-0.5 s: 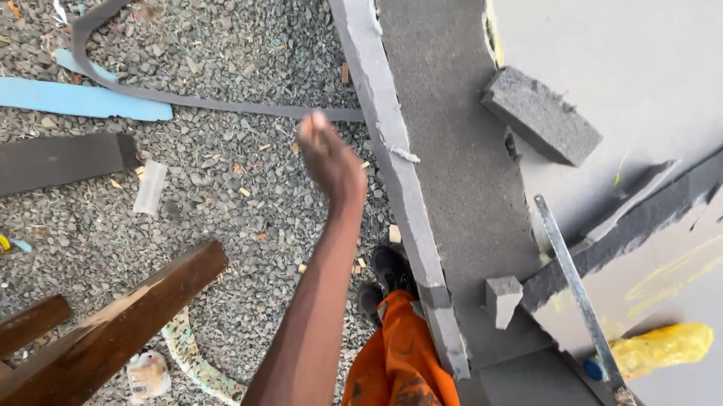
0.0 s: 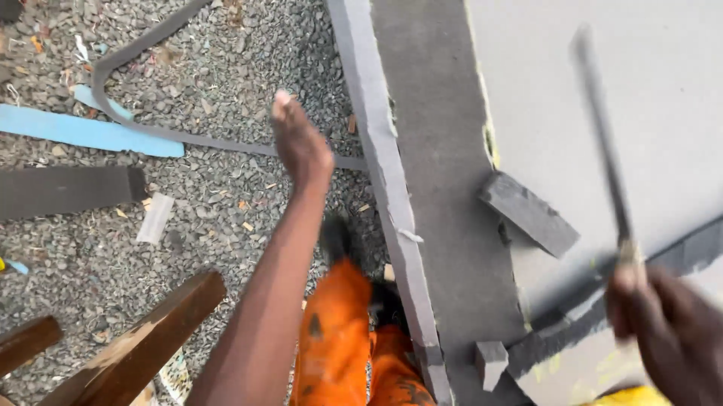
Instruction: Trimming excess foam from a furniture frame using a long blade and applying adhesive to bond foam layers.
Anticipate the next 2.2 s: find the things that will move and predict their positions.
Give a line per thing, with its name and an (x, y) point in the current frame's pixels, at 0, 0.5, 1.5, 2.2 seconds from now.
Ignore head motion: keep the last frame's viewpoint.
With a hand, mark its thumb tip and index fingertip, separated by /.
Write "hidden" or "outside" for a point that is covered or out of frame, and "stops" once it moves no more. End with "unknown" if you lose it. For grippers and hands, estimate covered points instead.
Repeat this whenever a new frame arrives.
long metal blade with wrapped handle: (608, 164) outside outside outside
left hand: (286, 101)/(288, 99) (265, 15)/(276, 33) outside outside
right hand: (620, 265)/(614, 323) outside outside outside

